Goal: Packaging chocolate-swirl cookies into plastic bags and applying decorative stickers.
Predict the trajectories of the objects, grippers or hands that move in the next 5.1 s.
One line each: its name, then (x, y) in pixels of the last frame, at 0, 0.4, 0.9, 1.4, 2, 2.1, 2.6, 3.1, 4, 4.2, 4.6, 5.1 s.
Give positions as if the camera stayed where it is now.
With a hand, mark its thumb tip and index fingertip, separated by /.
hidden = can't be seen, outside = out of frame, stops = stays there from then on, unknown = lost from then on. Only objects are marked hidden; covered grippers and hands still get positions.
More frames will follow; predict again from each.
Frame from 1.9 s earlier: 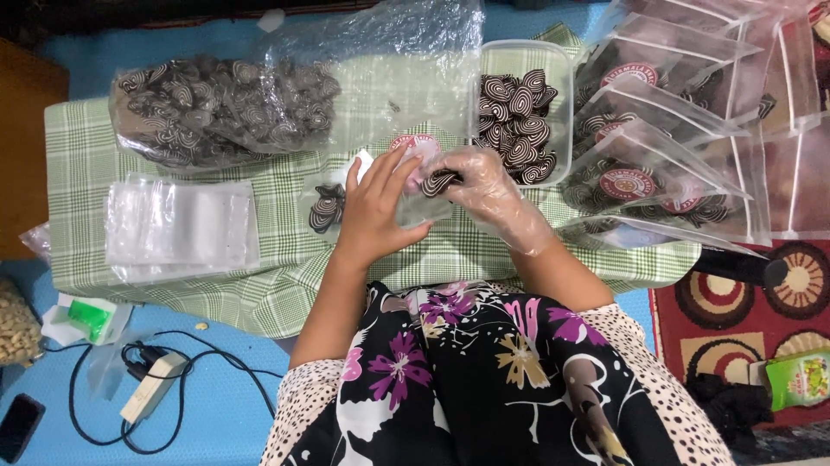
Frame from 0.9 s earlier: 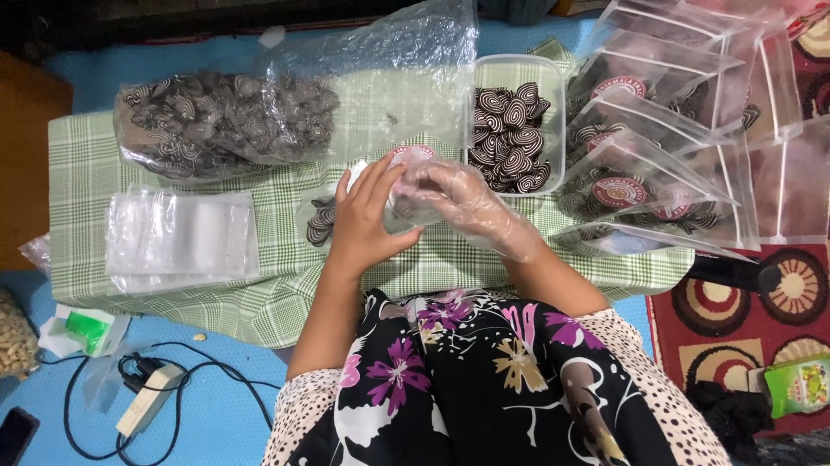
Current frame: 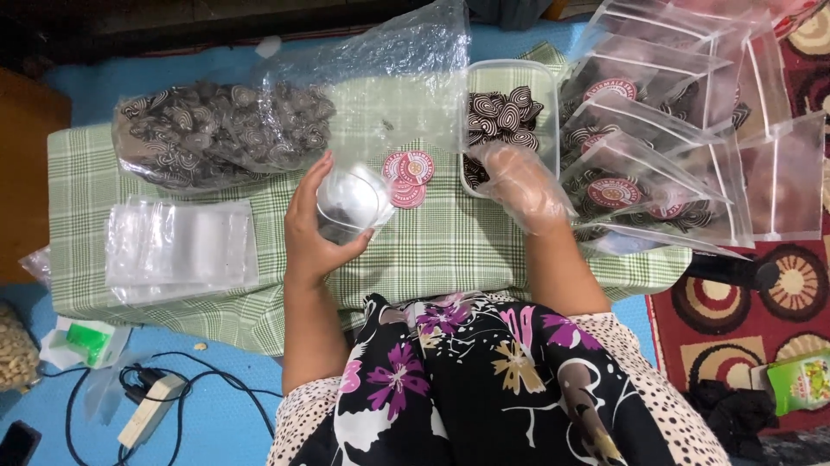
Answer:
small clear zip bag: (348, 203) (357, 203) (364, 210) (361, 213) (359, 215) stops
left hand: (379, 229)/(336, 164) (387, 229)/(348, 164) (400, 233)/(373, 169) (402, 235)/(381, 171) (402, 236)/(381, 173) (402, 236)/(381, 173) (402, 237)/(382, 174) (404, 240)/(387, 177) (407, 240)/(393, 176) stops
right hand: (478, 187)/(477, 165) (471, 189)/(472, 169) (475, 182)/(476, 168) (463, 185)/(480, 186) (465, 187)/(476, 185) (458, 190)/(472, 189) (521, 171)/(481, 157) (472, 185)/(464, 159) (471, 191)/(457, 163) (469, 184)/(459, 158) (463, 190)/(460, 169) (470, 174)/(465, 160)

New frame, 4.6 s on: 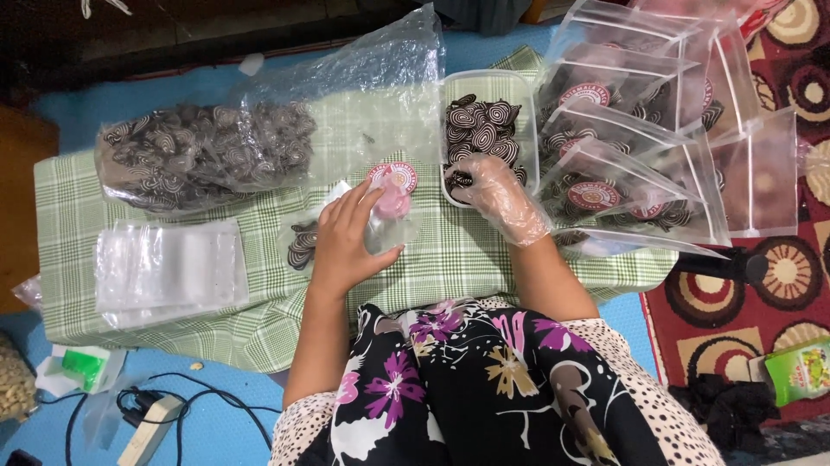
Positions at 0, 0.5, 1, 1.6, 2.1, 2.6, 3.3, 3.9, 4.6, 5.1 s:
small clear zip bag: (354, 232) (355, 232) (358, 220) (365, 221) (368, 225) (364, 227) (291, 215) (334, 211) (366, 226) (365, 226)
handful of chocolate-swirl cookies: (459, 179) (466, 172) (482, 163) (436, 198) (428, 200) (391, 220) hidden hidden hidden hidden
left hand: (401, 250)/(384, 190) (402, 249)/(385, 189) (412, 238)/(384, 174) (415, 247)/(390, 177) (417, 248)/(400, 182) (416, 246)/(399, 183) (257, 234)/(213, 181) (359, 228)/(307, 175) (419, 247)/(406, 183) (418, 248)/(407, 185)
right hand: (453, 196)/(448, 176) (458, 180)/(453, 167) (453, 181)/(460, 155) (424, 224)/(417, 198) (417, 218)/(398, 189) (418, 220)/(402, 205) (484, 188)/(476, 158) (464, 207)/(446, 153) (458, 182)/(448, 157) (471, 166)/(464, 154)

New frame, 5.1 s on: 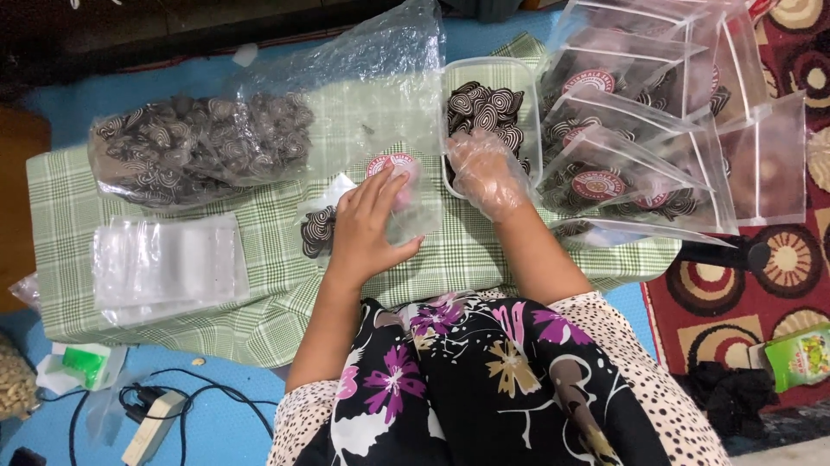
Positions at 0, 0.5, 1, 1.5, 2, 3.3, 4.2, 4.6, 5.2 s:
left hand: (420, 240)/(408, 176) (421, 240)/(412, 176) (421, 242)/(413, 178) (419, 240)/(411, 176) (418, 239)/(410, 176) (399, 233)/(391, 175) (400, 239)/(396, 180) stops
right hand: (473, 155)/(467, 143) (450, 176)/(463, 178) (444, 177)/(468, 189) (455, 188)/(464, 187) (456, 160)/(465, 174) (473, 180)/(456, 162) (457, 181)/(466, 183) (460, 171)/(476, 179) (453, 168)/(464, 183)

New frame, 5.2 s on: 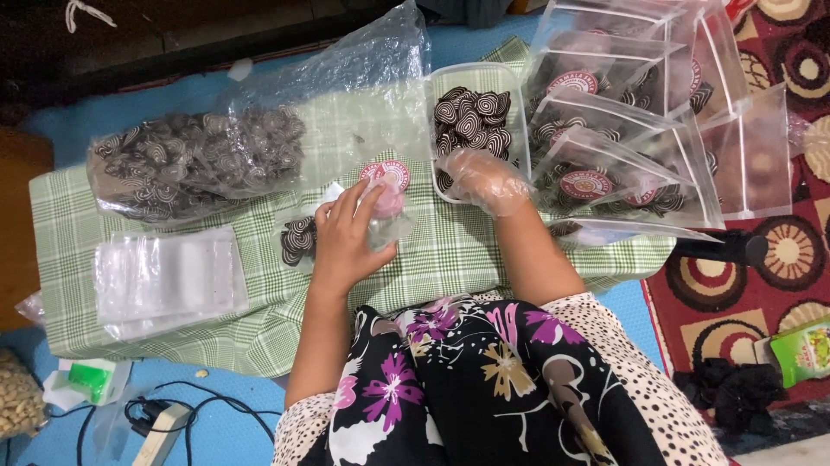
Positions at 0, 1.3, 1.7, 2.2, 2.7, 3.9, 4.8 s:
handful of chocolate-swirl cookies: hidden hidden hidden (448, 177) (451, 171) (427, 193) hidden
left hand: (393, 243)/(385, 187) (396, 245)/(387, 189) (397, 245)/(387, 188) (396, 244)/(388, 188) (396, 240)/(385, 185) (399, 238)/(379, 173) (392, 234)/(363, 172)
right hand: (438, 173)/(449, 187) (446, 169)/(447, 181) (449, 170)/(447, 175) (456, 186)/(445, 174) (450, 175)/(437, 165) (414, 209)/(408, 182) (388, 189)/(384, 186)

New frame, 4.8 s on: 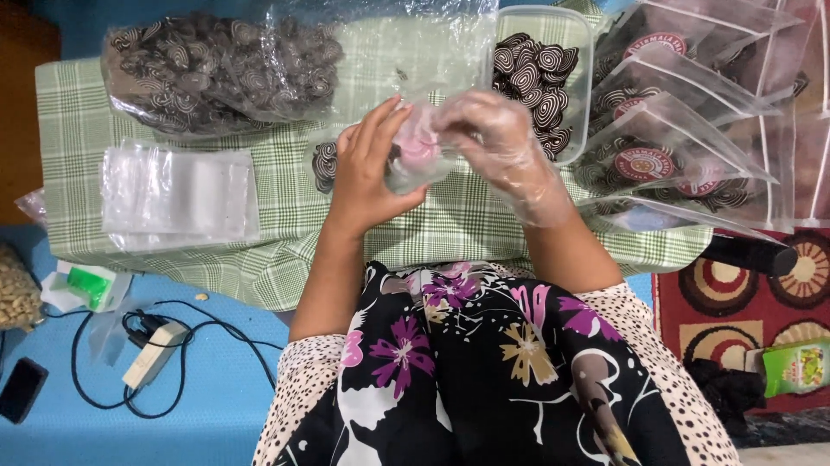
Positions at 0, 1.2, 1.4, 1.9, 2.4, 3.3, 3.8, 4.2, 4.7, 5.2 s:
small clear zip bag: (379, 155) (366, 151) (371, 150) (374, 154) (368, 160) (374, 163) (319, 152) (318, 160) (367, 163) (365, 168)
left hand: (426, 185)/(410, 109) (399, 178)/(353, 104) (401, 177)/(358, 103) (407, 181)/(372, 105) (412, 186)/(385, 111) (420, 196)/(410, 125) (290, 185)/(253, 95) (337, 198)/(286, 111) (402, 193)/(387, 123) (418, 195)/(412, 130)
right hand: (440, 133)/(438, 129) (446, 163)/(449, 158) (445, 168)/(443, 156) (444, 168)/(437, 162) (426, 166)/(418, 169) (438, 161)/(429, 158) (499, 148)/(508, 103) (518, 130)/(507, 79) (514, 139)/(494, 92) (487, 142)/(482, 107)

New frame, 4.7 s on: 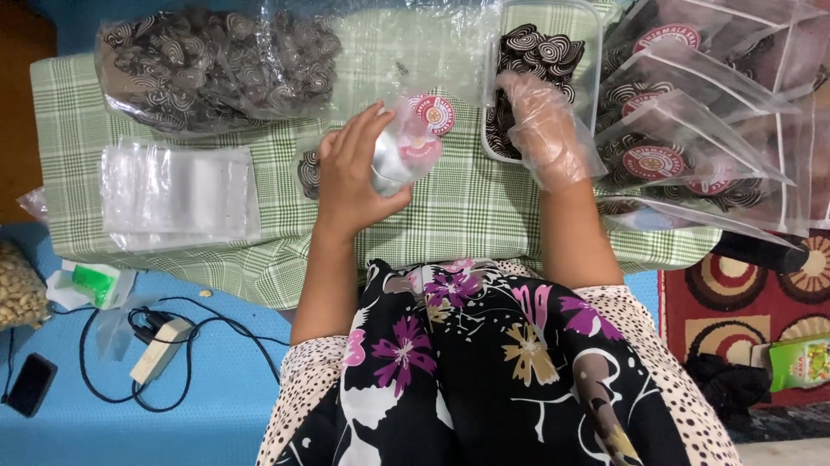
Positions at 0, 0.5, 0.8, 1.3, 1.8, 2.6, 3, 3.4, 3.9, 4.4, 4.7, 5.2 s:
handful of chocolate-swirl cookies: hidden hidden hidden (516, 116) (467, 145) (417, 155) hidden hidden hidden hidden hidden hidden
handful of chocolate-swirl cookies: hidden hidden hidden hidden hidden hidden hidden hidden hidden hidden (506, 119) (489, 108)
left hand: (409, 185)/(394, 114) (425, 188)/(419, 120) (427, 187)/(422, 120) (429, 186)/(424, 121) (428, 193)/(426, 116) (426, 193)/(424, 111) (418, 186)/(390, 104) (411, 189)/(392, 108) (423, 191)/(412, 115) (425, 192)/(416, 118) (431, 191)/(423, 118) (433, 186)/(423, 109)
right hand: (524, 128)/(504, 79) (496, 132)/(492, 96) (508, 128)/(498, 100) (509, 126)/(504, 110) (478, 156)/(472, 146) (431, 168)/(405, 149) (484, 119)/(481, 117) (508, 120)/(500, 91) (488, 138)/(512, 139) (499, 143)/(493, 124) (496, 126)/(503, 112) (488, 132)/(497, 110)

